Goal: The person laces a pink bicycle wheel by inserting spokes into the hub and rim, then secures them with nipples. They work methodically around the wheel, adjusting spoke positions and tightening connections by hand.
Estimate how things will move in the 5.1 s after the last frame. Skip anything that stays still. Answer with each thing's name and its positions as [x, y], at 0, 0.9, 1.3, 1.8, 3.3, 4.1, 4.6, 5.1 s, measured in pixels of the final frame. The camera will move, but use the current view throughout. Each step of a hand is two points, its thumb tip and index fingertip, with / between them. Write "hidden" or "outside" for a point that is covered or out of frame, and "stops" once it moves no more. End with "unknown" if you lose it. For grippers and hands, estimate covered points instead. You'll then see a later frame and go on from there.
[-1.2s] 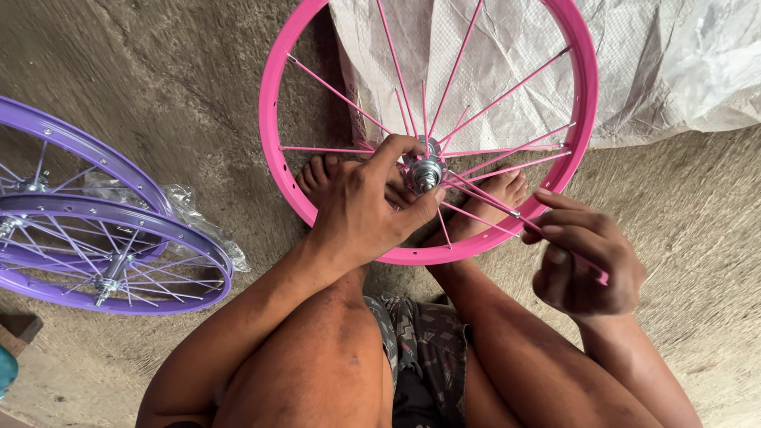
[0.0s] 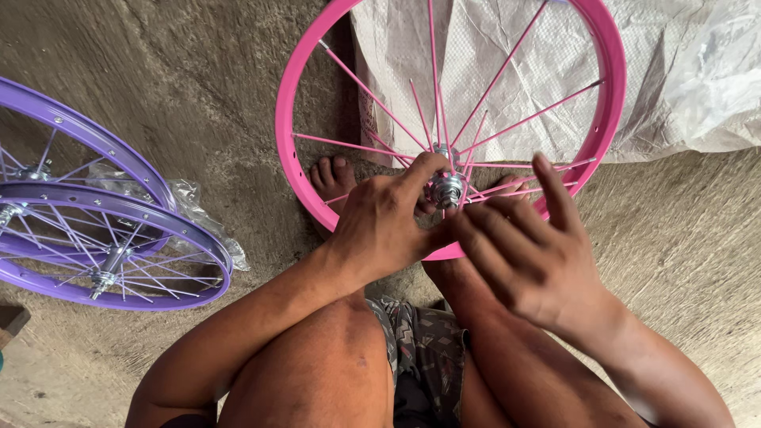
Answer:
pink bicycle wheel: [449, 115] [387, 104] [384, 110] [375, 118] outside outside outside outside
left hand: [469, 220]/[447, 167] [423, 188]/[407, 144] [409, 194]/[391, 147] [374, 206]/[361, 161] outside outside outside outside
right hand: [480, 239]/[460, 210] outside outside [554, 9]/outside outside outside outside outside

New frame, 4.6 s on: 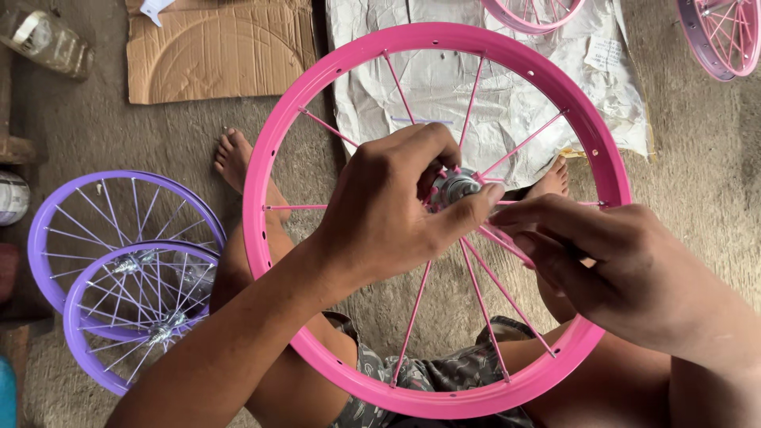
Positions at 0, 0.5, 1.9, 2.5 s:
pink bicycle wheel: [438, 216] [443, 237] [428, 222] [428, 222]
left hand: [493, 193]/[445, 181] [485, 238]/[458, 212] [498, 230]/[463, 191] [504, 224]/[468, 184]
right hand: [526, 244]/[505, 221] [504, 249]/[500, 215] [536, 206]/[542, 185] [539, 200]/[548, 183]

